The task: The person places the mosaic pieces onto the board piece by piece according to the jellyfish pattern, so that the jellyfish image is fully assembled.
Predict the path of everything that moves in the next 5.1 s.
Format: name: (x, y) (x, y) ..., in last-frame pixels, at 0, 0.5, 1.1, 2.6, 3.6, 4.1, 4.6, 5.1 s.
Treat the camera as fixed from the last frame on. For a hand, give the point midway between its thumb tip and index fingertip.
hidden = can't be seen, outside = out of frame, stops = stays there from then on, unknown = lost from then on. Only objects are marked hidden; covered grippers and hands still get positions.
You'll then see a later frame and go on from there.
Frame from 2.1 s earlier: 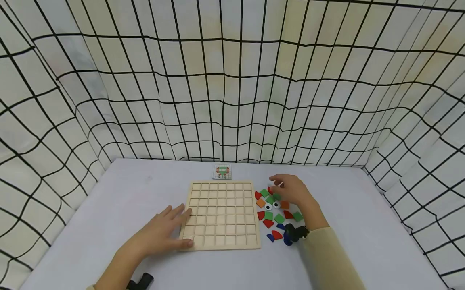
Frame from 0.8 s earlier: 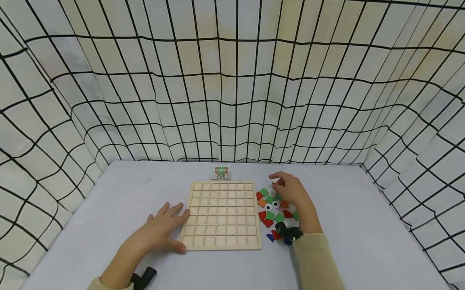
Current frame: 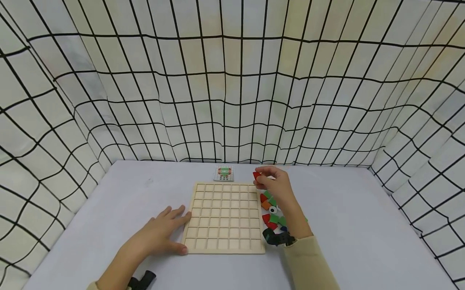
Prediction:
red quarter-circle mosaic piece: (257, 176) (246, 193) (248, 194) (245, 195) stops
right hand: (247, 173) (238, 190) (238, 193) (239, 197) (258, 182) (271, 185) (274, 190) (274, 195)

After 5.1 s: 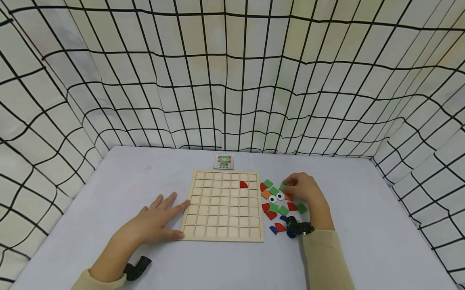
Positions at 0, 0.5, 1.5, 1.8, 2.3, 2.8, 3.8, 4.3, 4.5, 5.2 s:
green square mosaic piece: (283, 187) (283, 185) (266, 176) (261, 178) (251, 183) (245, 183) (235, 179) (235, 184) stops
right hand: (274, 186) (274, 184) (260, 173) (254, 174) (242, 178) (237, 179) (227, 175) stops

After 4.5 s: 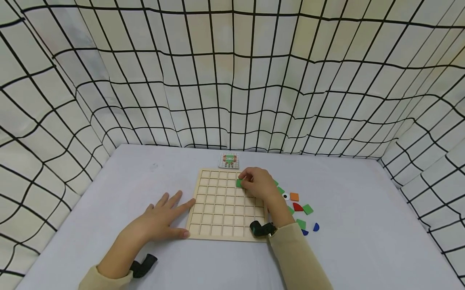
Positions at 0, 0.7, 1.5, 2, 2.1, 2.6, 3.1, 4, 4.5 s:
green square mosaic piece: (279, 191) (279, 191) (279, 191) (279, 191) (279, 191) (279, 191) (277, 191) (280, 192) (278, 182)
right hand: (231, 180) (231, 178) (268, 171) (274, 183) (275, 183) (271, 186) (269, 192) (269, 191) (268, 179)

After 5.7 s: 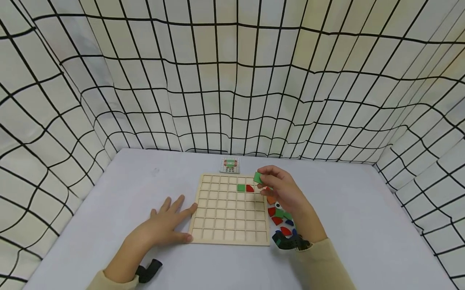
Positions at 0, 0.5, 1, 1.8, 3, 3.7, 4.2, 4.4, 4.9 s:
green square mosaic piece: (258, 178) (242, 166) (235, 177) (236, 184) (232, 187) stops
right hand: (250, 175) (235, 164) (227, 175) (227, 182) (225, 186) (225, 185) (242, 172) (250, 169) (261, 166)

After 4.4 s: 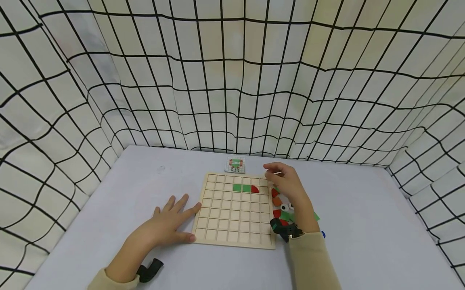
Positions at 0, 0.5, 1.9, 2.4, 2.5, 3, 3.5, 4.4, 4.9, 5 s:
green square mosaic piece: (280, 189) (280, 189) (279, 189) (279, 187) (279, 186) (271, 180) (250, 181) (229, 186) stops
right hand: (256, 170) (266, 166) (269, 188) (269, 187) (269, 186) (263, 178) (242, 179) (222, 183) stops

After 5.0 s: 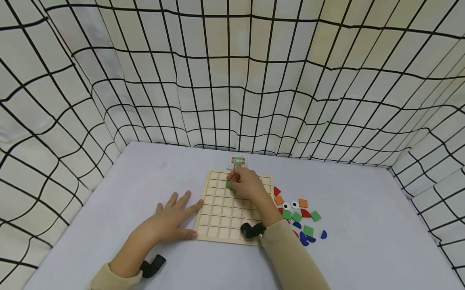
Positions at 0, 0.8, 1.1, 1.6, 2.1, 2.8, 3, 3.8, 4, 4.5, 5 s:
right hand: (221, 181) (220, 182) (220, 181) (240, 177) (265, 173) (271, 178) (270, 180) (264, 187) stops

